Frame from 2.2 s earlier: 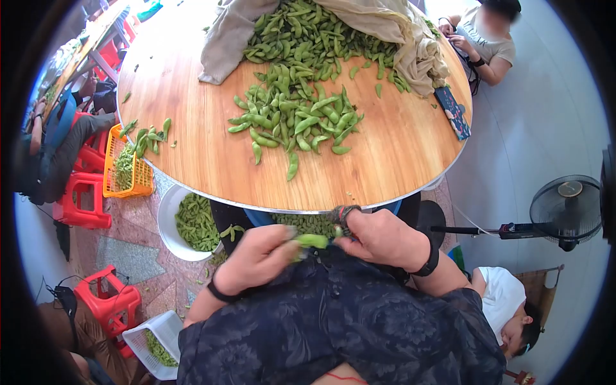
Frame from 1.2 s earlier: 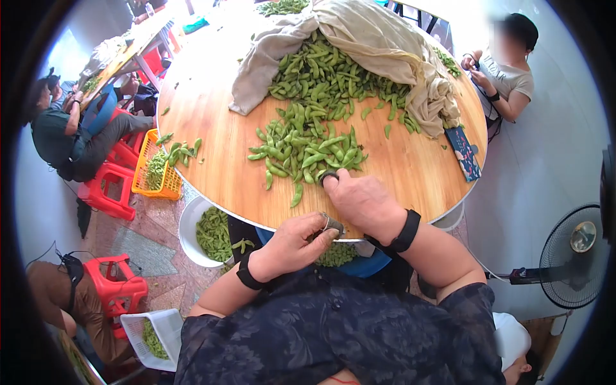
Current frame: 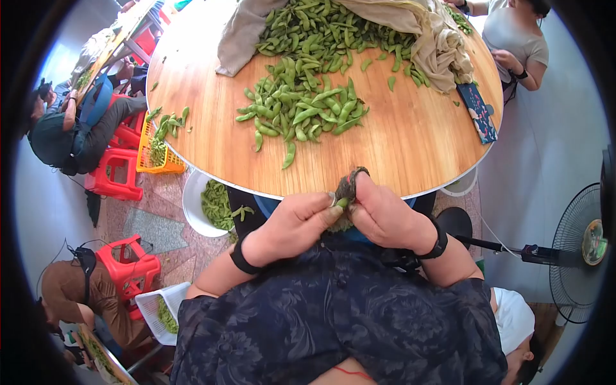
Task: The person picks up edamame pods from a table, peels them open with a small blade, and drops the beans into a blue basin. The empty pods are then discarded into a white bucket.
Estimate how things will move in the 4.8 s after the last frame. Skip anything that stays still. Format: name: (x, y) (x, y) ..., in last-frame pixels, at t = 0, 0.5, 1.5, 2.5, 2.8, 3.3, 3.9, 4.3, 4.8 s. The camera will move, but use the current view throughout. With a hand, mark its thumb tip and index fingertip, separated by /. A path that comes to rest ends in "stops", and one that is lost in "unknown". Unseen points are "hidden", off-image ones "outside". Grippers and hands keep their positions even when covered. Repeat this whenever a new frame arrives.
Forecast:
small red-handled blade: (354, 202) (362, 222) (366, 178) (357, 195) (356, 198) hidden hidden hidden hidden
green edamame pod: (342, 203) (341, 227) (333, 165) (337, 196) (339, 198) (339, 208) (333, 227) (342, 236) (249, 197)
short edamame pod piece: hidden hidden (323, 161) (328, 183) stops
left hand: (336, 209)/(328, 215) (338, 225)/(326, 229) (319, 177)/(334, 163) (333, 205)/(328, 208) (331, 205)/(321, 205) (334, 212)/(337, 219) (323, 221)/(334, 232) (337, 239)/(329, 231) (254, 211)/(243, 214)
right hand: (352, 208)/(353, 192) (347, 229)/(351, 212) (342, 178)/(341, 156) (350, 204)/(349, 192) (350, 206)/(349, 193) (349, 213)/(349, 198) (340, 227)/(335, 219) (344, 229)/(340, 226) (344, 184)/(345, 165)

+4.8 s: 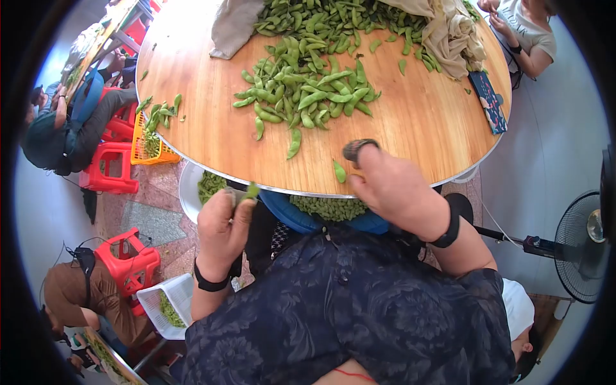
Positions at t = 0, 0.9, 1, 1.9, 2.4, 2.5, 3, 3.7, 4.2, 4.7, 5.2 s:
small red-handled blade: hidden (360, 198) (356, 200) hidden hidden hidden (373, 217) (379, 228) (364, 203) hidden hidden
short edamame pod piece: (339, 171) (331, 196) (336, 199) hidden hidden hidden hidden hidden hidden hidden hidden
long green edamame pod: (295, 142) (295, 142) (295, 142) hidden hidden hidden (337, 196) (345, 219) (338, 203) (331, 217) (310, 210)
left hand: (257, 207)/(245, 210) (327, 200)/(331, 207) (332, 209)/(324, 211) (232, 197)/(242, 193) (261, 189)/(282, 195) (254, 182)/(287, 205) (333, 209)/(332, 214) (333, 227)/(344, 241) (338, 211)/(327, 210) (332, 223)/(325, 227) (301, 213)/(304, 219)
right hand: (357, 176)/(359, 156) (353, 203)/(352, 187) (351, 205)/(353, 190) (299, 152)/(288, 144) (300, 154)/(288, 145) (302, 188)/(288, 178) (356, 199)/(349, 193) (356, 217)/(347, 216) (347, 205)/(344, 204) (347, 212)/(354, 203) (371, 222)/(375, 216)

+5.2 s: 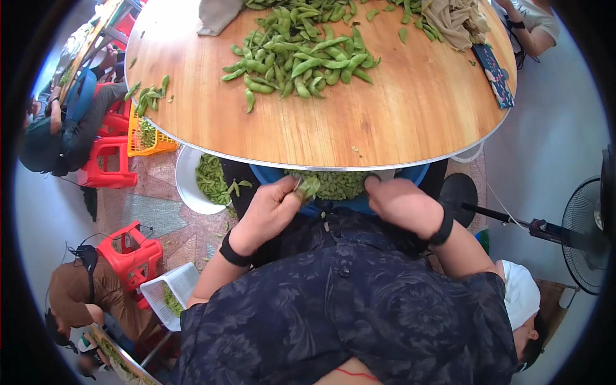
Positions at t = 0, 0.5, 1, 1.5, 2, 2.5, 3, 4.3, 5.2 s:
long green edamame pod: (308, 188) (318, 195) (330, 205) (342, 200) (336, 206) (329, 213) (240, 209) hidden hidden
left hand: (298, 190)/(302, 197) (316, 174)/(324, 163) (318, 203)/(324, 201) (328, 200)/(343, 185) (330, 203)/(351, 190) (307, 168)/(349, 176) (239, 195)/(252, 186) (319, 201)/(317, 192) (286, 221)/(287, 202)
right hand: (374, 199)/(379, 192) (350, 190)/(347, 184) (350, 218)/(353, 207) (360, 209)/(373, 197) (345, 232)/(349, 223) (341, 206)/(349, 197) (343, 213)/(345, 202) (395, 213)/(400, 207) (338, 208)/(335, 197)

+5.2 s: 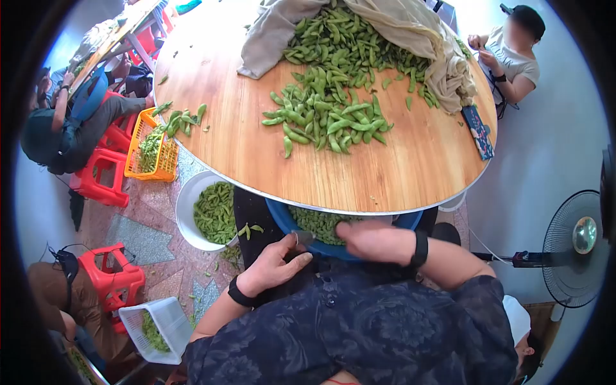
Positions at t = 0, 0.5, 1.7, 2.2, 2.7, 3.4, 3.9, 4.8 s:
small red-handled blade: hidden hidden (400, 185) (400, 197) (404, 234) hidden hidden hidden
green edamame pod: hidden hidden (377, 188) (383, 200) (383, 208) (377, 234) (378, 231) hidden
left hand: (306, 257)/(306, 241) (205, 233)/(205, 219) (377, 203)/(362, 207) (378, 210)/(363, 216) (378, 218)/(359, 215) (375, 239)/(353, 245) (370, 229)/(374, 227) (212, 228)/(189, 199)
right hand: (352, 247)/(350, 238) (353, 124)/(358, 113) (400, 189)/(391, 186) (406, 200)/(386, 196) (388, 208)/(379, 209) (384, 227)/(390, 216) (388, 240)/(397, 230) (370, 129)/(367, 119)

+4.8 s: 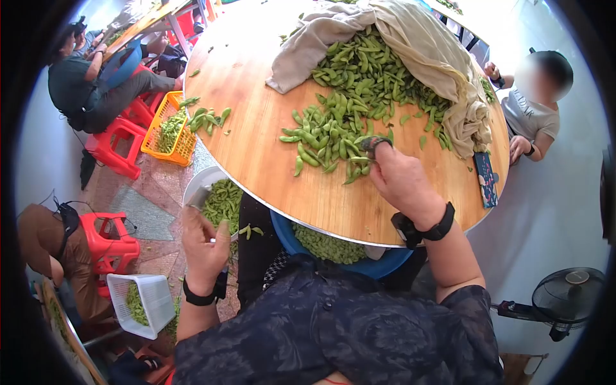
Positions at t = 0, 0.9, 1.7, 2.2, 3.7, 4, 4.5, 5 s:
small red-handled blade: hidden (384, 228) (388, 256) (378, 244) (406, 237) (390, 225) (389, 221) (388, 217)
green edamame pod: hidden (367, 224) (365, 230) (361, 236) (386, 234) (368, 229) hidden hidden
green edamame pod: (353, 175) (353, 175) (353, 175) (353, 175) (353, 175) (353, 175) (349, 194) (345, 214)
left hand: (216, 225)/(201, 196) (362, 235)/(353, 234) (361, 245)/(347, 235) (360, 233)/(359, 244) (346, 244)/(367, 227) (354, 242)/(362, 214) (227, 214)/(213, 193) (343, 218)/(350, 228)
right hand: (376, 165)/(376, 155) (380, 232)/(375, 229) (373, 231)/(366, 232) (367, 241)/(373, 236) (391, 237)/(394, 235) (380, 230)/(383, 221) (361, 177)/(354, 168) (372, 222)/(368, 214)

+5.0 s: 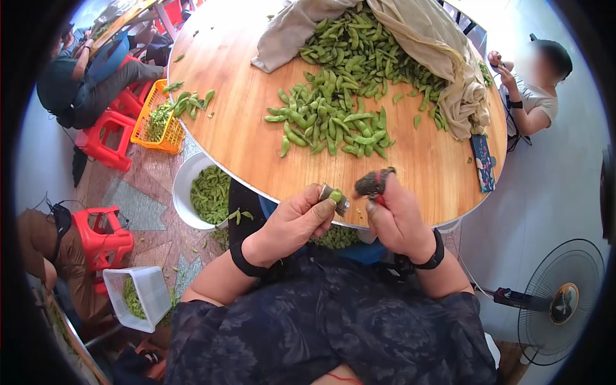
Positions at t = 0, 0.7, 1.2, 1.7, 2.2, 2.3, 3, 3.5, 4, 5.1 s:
small red-handled blade: (380, 200) hidden hidden hidden hidden hidden (365, 219) (363, 233) (370, 231) hidden
green edamame pod: (335, 196) (346, 223) (361, 226) (265, 172) hidden hidden hidden hidden hidden hidden
green edamame pod: (285, 146) (285, 146) (285, 146) hidden hidden hidden (343, 215) (345, 231) (350, 234) hidden
green edamame pod: hidden hidden hidden hidden hidden hidden (320, 148) (320, 148) (320, 148) (320, 167)
left hand: (331, 201)/(340, 211) (341, 225)/(332, 237) (356, 234)/(352, 237) (211, 215)/(226, 166) (197, 201)/(191, 198) (235, 207)/(253, 210) (343, 222)/(333, 225) (342, 225)/(337, 243) (343, 236)/(334, 236) (245, 192)/(254, 184)
right hand: (363, 205)/(358, 197) (354, 233)/(350, 222) (357, 198)/(359, 186) (286, 151)/(282, 145) (326, 181)/(315, 170) (323, 208)/(313, 199) (359, 223)/(358, 215) (355, 236)/(353, 229) (359, 233)/(362, 220) (345, 171)/(332, 152)

